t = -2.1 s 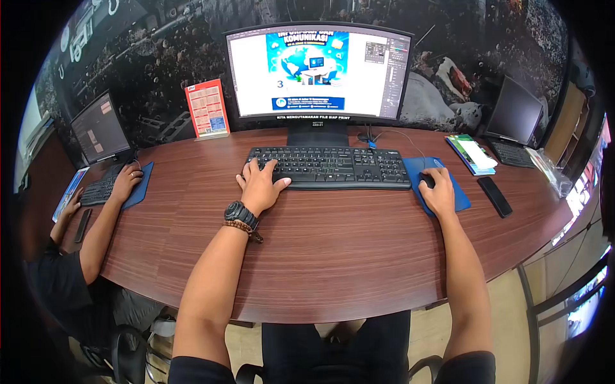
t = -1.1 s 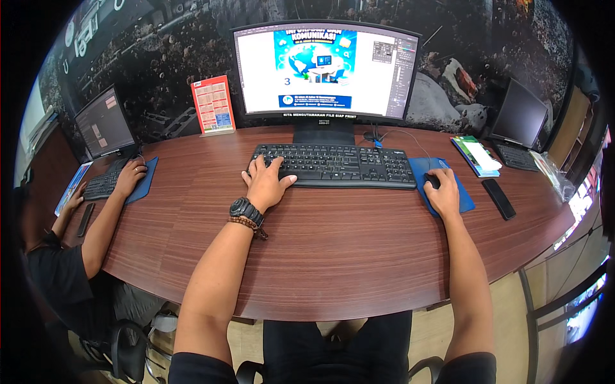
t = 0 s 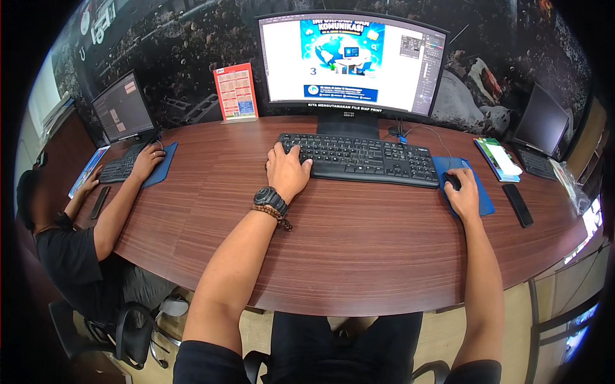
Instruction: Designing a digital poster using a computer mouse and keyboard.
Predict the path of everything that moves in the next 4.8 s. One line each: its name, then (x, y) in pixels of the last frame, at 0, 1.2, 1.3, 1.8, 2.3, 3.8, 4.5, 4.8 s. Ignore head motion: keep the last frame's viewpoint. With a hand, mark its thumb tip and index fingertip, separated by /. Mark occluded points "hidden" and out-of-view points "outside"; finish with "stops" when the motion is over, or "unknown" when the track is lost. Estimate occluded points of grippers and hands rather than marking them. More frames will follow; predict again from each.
left hand: (308, 161)/(297, 149) (312, 162)/(302, 151) (322, 159)/(312, 149) (318, 163)/(293, 145) (315, 166)/(282, 159) (315, 166)/(282, 159) (314, 166)/(282, 157) (312, 166)/(281, 151)

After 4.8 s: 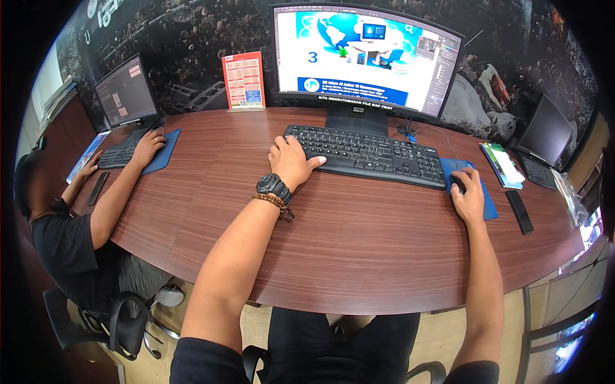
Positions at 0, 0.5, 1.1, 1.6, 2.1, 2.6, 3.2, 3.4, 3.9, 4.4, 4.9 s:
left hand: (321, 160)/(289, 142) (323, 159)/(292, 143) (325, 160)/(293, 144) (324, 159)/(292, 144) (324, 161)/(294, 145) (322, 158)/(298, 144) stops
right hand: (455, 186)/(455, 175) (458, 185)/(460, 175) (409, 181)/(403, 171) (415, 177)/(410, 169) (455, 182)/(459, 170) (457, 185)/(460, 175) stops

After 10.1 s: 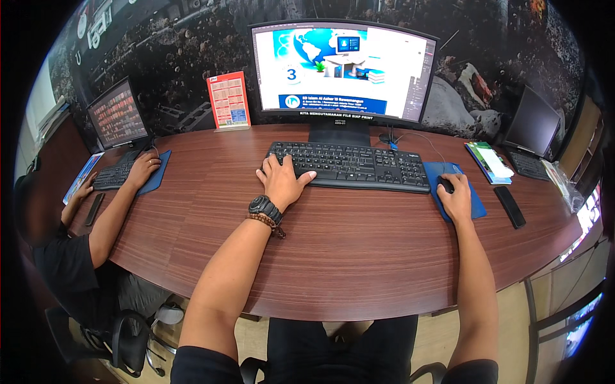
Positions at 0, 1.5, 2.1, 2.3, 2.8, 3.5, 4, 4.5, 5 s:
left hand: (313, 173)/(287, 158) (313, 174)/(288, 158) (315, 174)/(305, 165) (316, 174)/(305, 165) (311, 174)/(282, 154) stops

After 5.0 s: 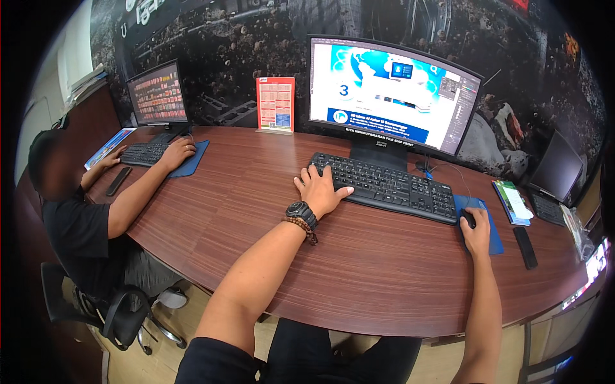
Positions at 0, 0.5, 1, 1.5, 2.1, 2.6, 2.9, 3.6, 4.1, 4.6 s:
right hand: (465, 219)/(468, 210) (464, 219)/(468, 210) (465, 219)/(470, 209) (466, 221)/(470, 211) (467, 220)/(471, 211) (468, 221)/(472, 212) (466, 221)/(472, 212) (449, 204)/(451, 194) (465, 220)/(469, 210) (465, 220)/(469, 210)

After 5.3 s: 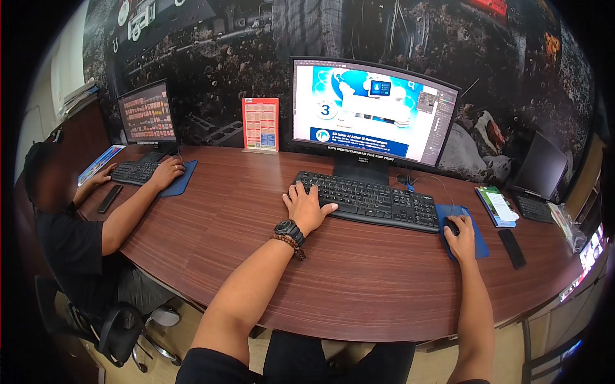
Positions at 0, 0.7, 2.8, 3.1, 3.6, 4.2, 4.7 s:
right hand: (448, 229)/(451, 218) (427, 218)/(429, 212) (450, 228)/(453, 220) stops

